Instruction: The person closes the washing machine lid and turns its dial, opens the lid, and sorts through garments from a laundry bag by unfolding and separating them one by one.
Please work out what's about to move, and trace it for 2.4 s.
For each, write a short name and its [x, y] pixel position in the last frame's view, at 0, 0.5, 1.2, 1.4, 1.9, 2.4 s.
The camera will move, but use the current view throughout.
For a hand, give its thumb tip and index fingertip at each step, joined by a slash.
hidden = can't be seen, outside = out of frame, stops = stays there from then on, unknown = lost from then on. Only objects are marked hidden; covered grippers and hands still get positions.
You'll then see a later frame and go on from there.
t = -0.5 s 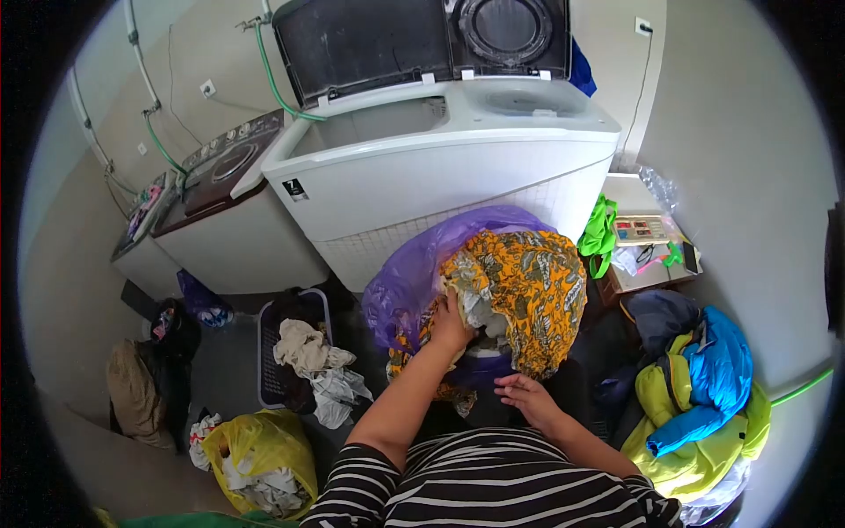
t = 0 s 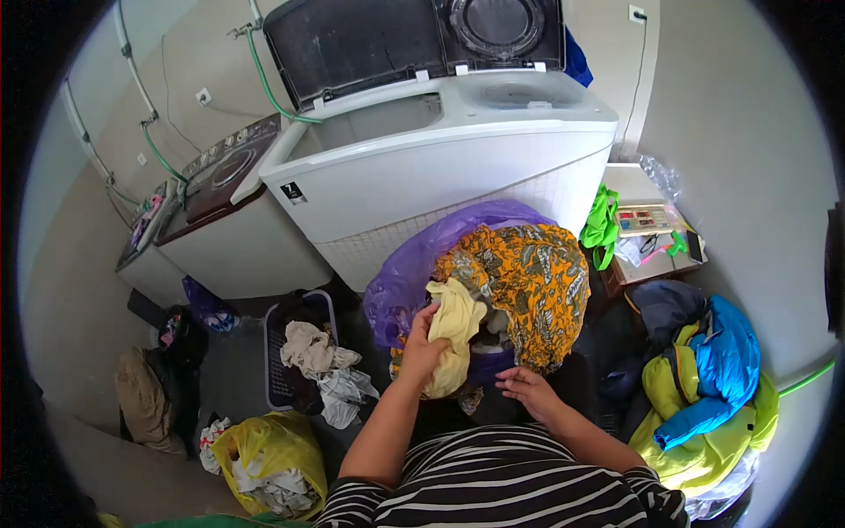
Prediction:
pale yellow garment: [453, 330] [498, 346] [513, 350] [517, 353] [481, 353] [506, 367]
left hand: [448, 346]/[440, 308] [491, 367]/[486, 337] [478, 350]/[486, 332] [471, 344]/[481, 328] [465, 341]/[470, 309] [486, 358]/[477, 321]
right hand: [510, 383]/[502, 375] [520, 354]/[513, 340] [551, 348]/[540, 331] [575, 323]/[568, 303] [501, 380]/[520, 337] [541, 357]/[518, 348]

